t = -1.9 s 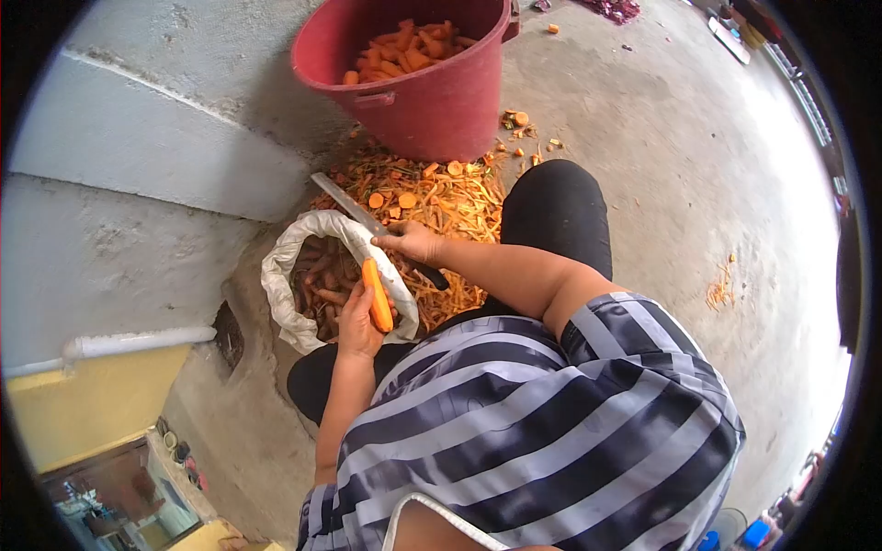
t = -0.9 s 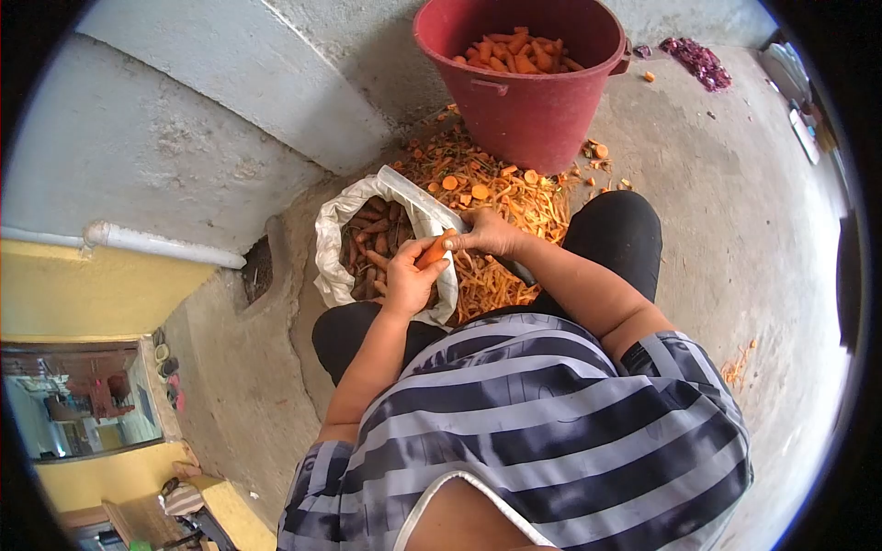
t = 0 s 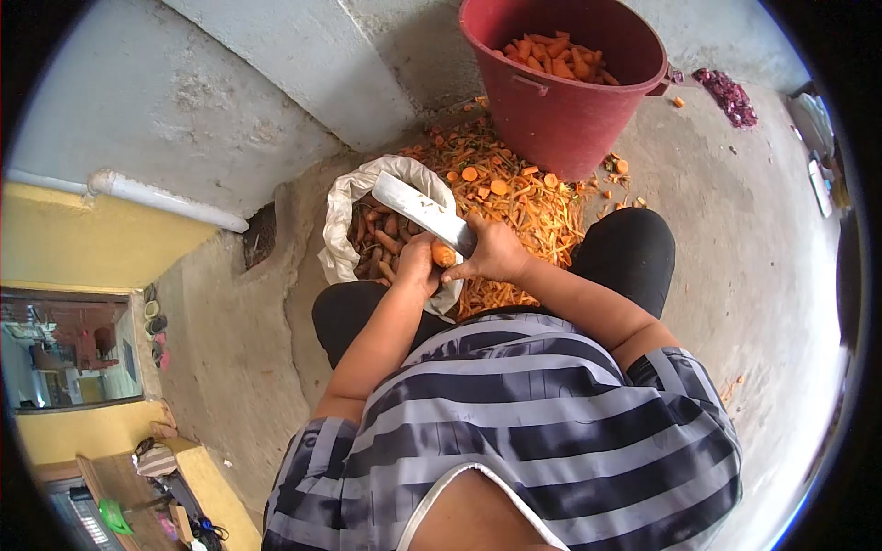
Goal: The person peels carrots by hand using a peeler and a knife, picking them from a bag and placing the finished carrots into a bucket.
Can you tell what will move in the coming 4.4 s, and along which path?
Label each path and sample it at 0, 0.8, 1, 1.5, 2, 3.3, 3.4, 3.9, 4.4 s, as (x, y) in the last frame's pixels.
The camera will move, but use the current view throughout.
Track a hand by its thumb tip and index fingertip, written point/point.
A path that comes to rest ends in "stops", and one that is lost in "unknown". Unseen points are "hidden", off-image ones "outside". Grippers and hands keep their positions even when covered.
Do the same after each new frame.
large knife with black handle: (448, 230) (462, 233) (473, 230) (551, 91) (515, 220) (505, 239) (511, 234) (525, 213) (516, 204)
slender carrot: (441, 253) (438, 244) (443, 250) (479, 69) hidden hidden hidden hidden hidden
left hand: (436, 229)/(448, 226) (427, 233)/(439, 237) (425, 238)/(435, 244) (441, 262)/(444, 266) (439, 235)/(444, 242) (375, 186)/(368, 183) (377, 187)/(371, 187) (387, 204)/(380, 192) (412, 227)/(395, 226)
right hand: (451, 279)/(470, 227) (454, 247)/(475, 245) (460, 247)/(468, 248) (514, 79)/(517, 90) (483, 227)/(496, 231) (478, 228)/(492, 220) (478, 224)/(492, 219) (489, 205)/(501, 202) (473, 223)/(466, 215)

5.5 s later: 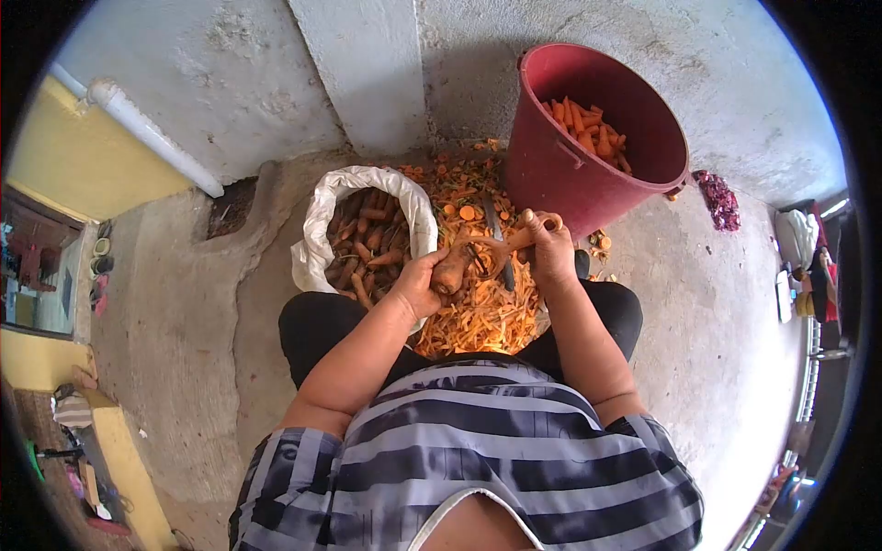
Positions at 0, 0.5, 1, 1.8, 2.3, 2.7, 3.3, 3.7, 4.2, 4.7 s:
orange Y-shaped peeler: (521, 240) (544, 214) (519, 222) (505, 237) (522, 228) (529, 224) (527, 226) (490, 254) (485, 259) (499, 245)
thick tapered carrot: (453, 269) (461, 295) (465, 299) (454, 289) (456, 292) (463, 303) stops
left hand: (446, 252)/(462, 255) (454, 276)/(471, 284) (457, 282)/(473, 290) (449, 268)/(465, 275) (453, 275)/(469, 281) (460, 280)/(475, 286) (458, 279)/(475, 286) (458, 281)/(475, 286) (458, 280)/(472, 285) (461, 278)/(483, 283)
right hand: (527, 212)/(531, 216) (555, 193)/(562, 203) (531, 203)/(539, 211) (515, 214)/(520, 220) (535, 207)/(541, 212) (537, 205)/(543, 213) (542, 205)/(549, 215) (508, 226)/(512, 232) (498, 231)/(502, 235) (518, 217)/(522, 225)

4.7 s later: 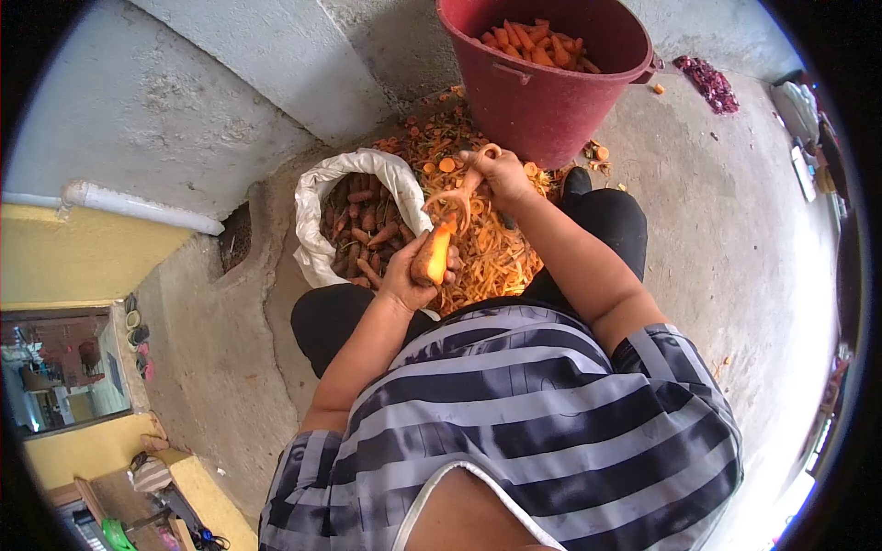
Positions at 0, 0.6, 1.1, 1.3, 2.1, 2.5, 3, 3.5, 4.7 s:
orange Y-shaped peeler: (466, 187) (451, 209) (455, 211) (490, 162) (473, 182) (449, 239) (451, 241) (458, 242) (475, 189)
right hand: (462, 153)/(473, 159) (441, 179)/(450, 177) (445, 178)/(456, 180) (487, 134)/(497, 143) (470, 152)/(480, 155) (435, 201)/(446, 201) (438, 206)/(448, 203) (448, 200)/(456, 203) (472, 159)/(482, 165)

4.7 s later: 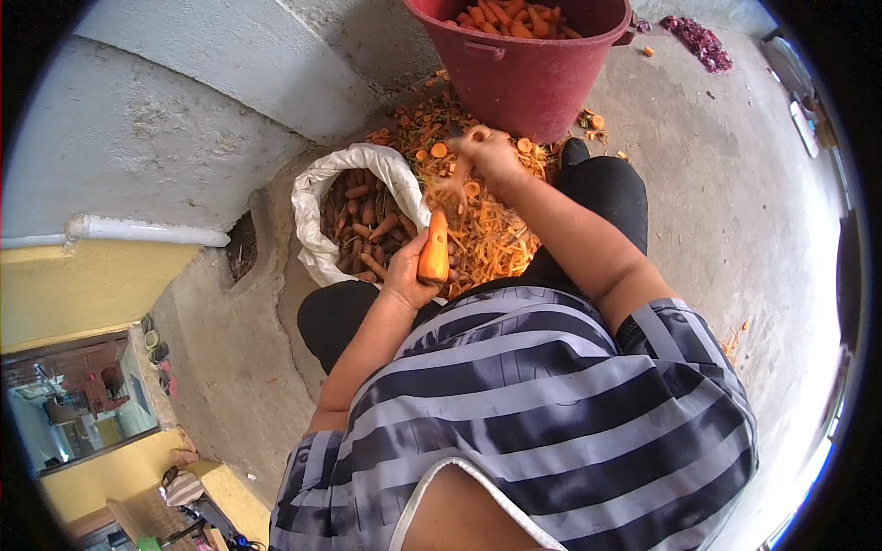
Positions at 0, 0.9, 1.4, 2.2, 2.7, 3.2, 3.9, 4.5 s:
large knife with black handle: (462, 149) (462, 149) (471, 151) (410, 108) (403, 196) (413, 203) (422, 236) (421, 243)
orange Y-shaped peeler: (460, 172) (437, 190) stops
thick tapered carrot: (434, 249) (423, 253) (428, 240) (407, 219) (408, 229) (410, 227) (389, 240) (390, 238)
left hand: (425, 229)/(445, 231) (416, 234)/(428, 235) (429, 231)/(434, 233) (416, 216)/(415, 204) (421, 244)/(411, 217) (419, 237)/(408, 213) (372, 217)/(389, 219) (372, 217)/(388, 219)
right hand: (451, 142)/(462, 147) (472, 149)/(479, 168) (489, 193)/(501, 184) (426, 126)/(431, 132) (419, 234)/(433, 205) (415, 218)/(447, 222) (465, 242)/(448, 202) (482, 241)/(452, 204)

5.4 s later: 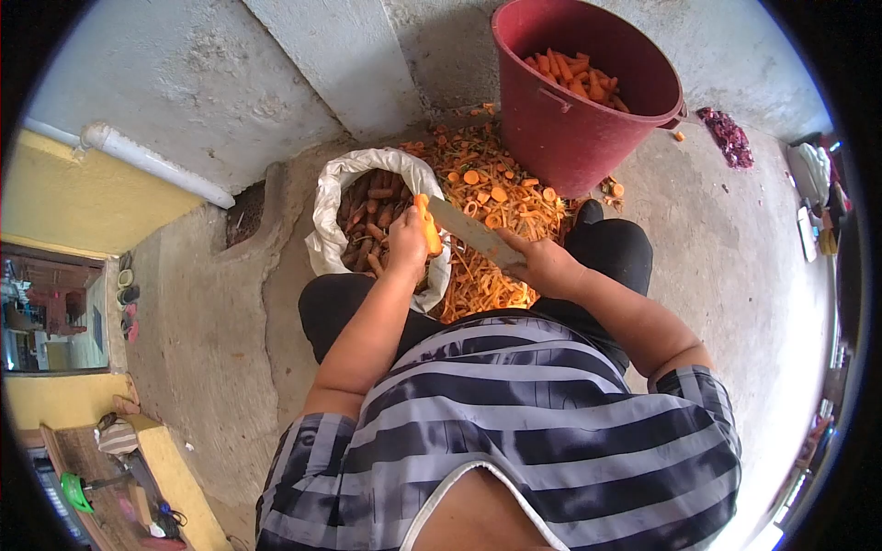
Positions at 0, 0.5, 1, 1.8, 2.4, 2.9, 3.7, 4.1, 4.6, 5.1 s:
large knife with black handle: (493, 247) (493, 246) (489, 242) (491, 237) (461, 220) (458, 227) (462, 213) (453, 228) (460, 221) (504, 270)
thick tapered carrot: (427, 227) (429, 220) (424, 218) (426, 220) (447, 240) (447, 245) (462, 243) (460, 252) (445, 224) (465, 262)
left hand: (414, 205)/(431, 211) (417, 200)/(431, 201) (410, 201)/(423, 203) (412, 205)/(423, 199) (442, 214)/(460, 213) (441, 216)/(461, 219) (476, 258)/(463, 242) (475, 269)/(469, 244) (446, 228)/(436, 225) (475, 280)/(466, 256)
right hand: (509, 271)/(502, 228) (505, 265)/(499, 226) (505, 260)/(496, 223) (498, 241)/(485, 232) (463, 261)/(487, 219) (454, 255)/(475, 229) (461, 265)/(483, 223) (464, 268)/(473, 232) (451, 218)/(469, 233) (464, 252)/(468, 252)

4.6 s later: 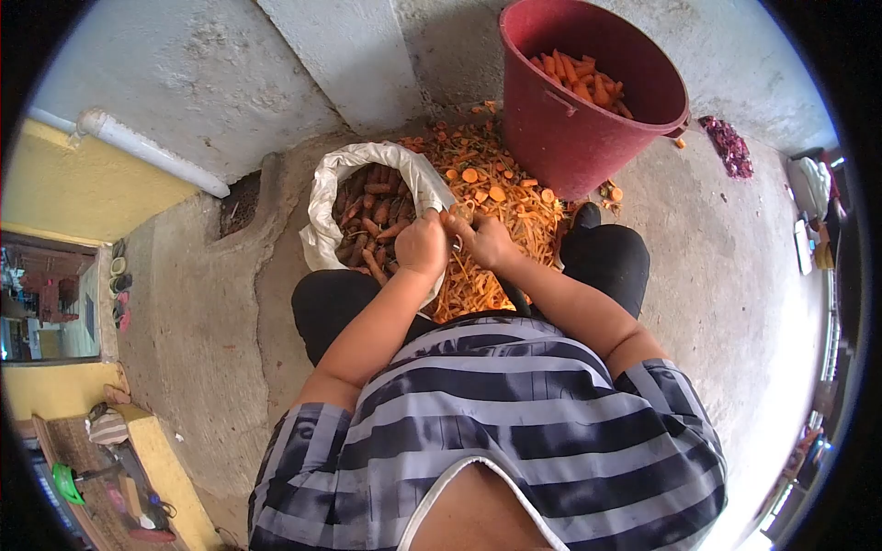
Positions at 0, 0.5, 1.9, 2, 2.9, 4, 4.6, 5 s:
large knife with black handle: (458, 220) (501, 271) (508, 210) stops
orange Y-shaped peeler: (459, 218) (459, 218) (459, 218) (462, 216) (500, 183) (514, 177) (470, 233) (496, 199)
thick tapered carrot: (444, 225) (462, 264) hidden hidden hidden hidden hidden hidden
short tapered carrot: hidden hidden hidden hidden (430, 211) (442, 251) (443, 265) (447, 258)
left hand: (444, 228)/(434, 225) (472, 282)/(463, 257) (393, 217)/(391, 223) (388, 224)/(382, 227) (423, 191)/(444, 195) (440, 228)/(461, 233) (443, 228)/(460, 231) (441, 237)/(459, 243)
right hand: (450, 219)/(467, 234) (462, 253)/(465, 253) (470, 217)/(462, 211) (471, 219)/(466, 213) (522, 159)/(522, 155) (516, 155)/(517, 159) (465, 201)/(470, 197) (492, 175)/(499, 182)

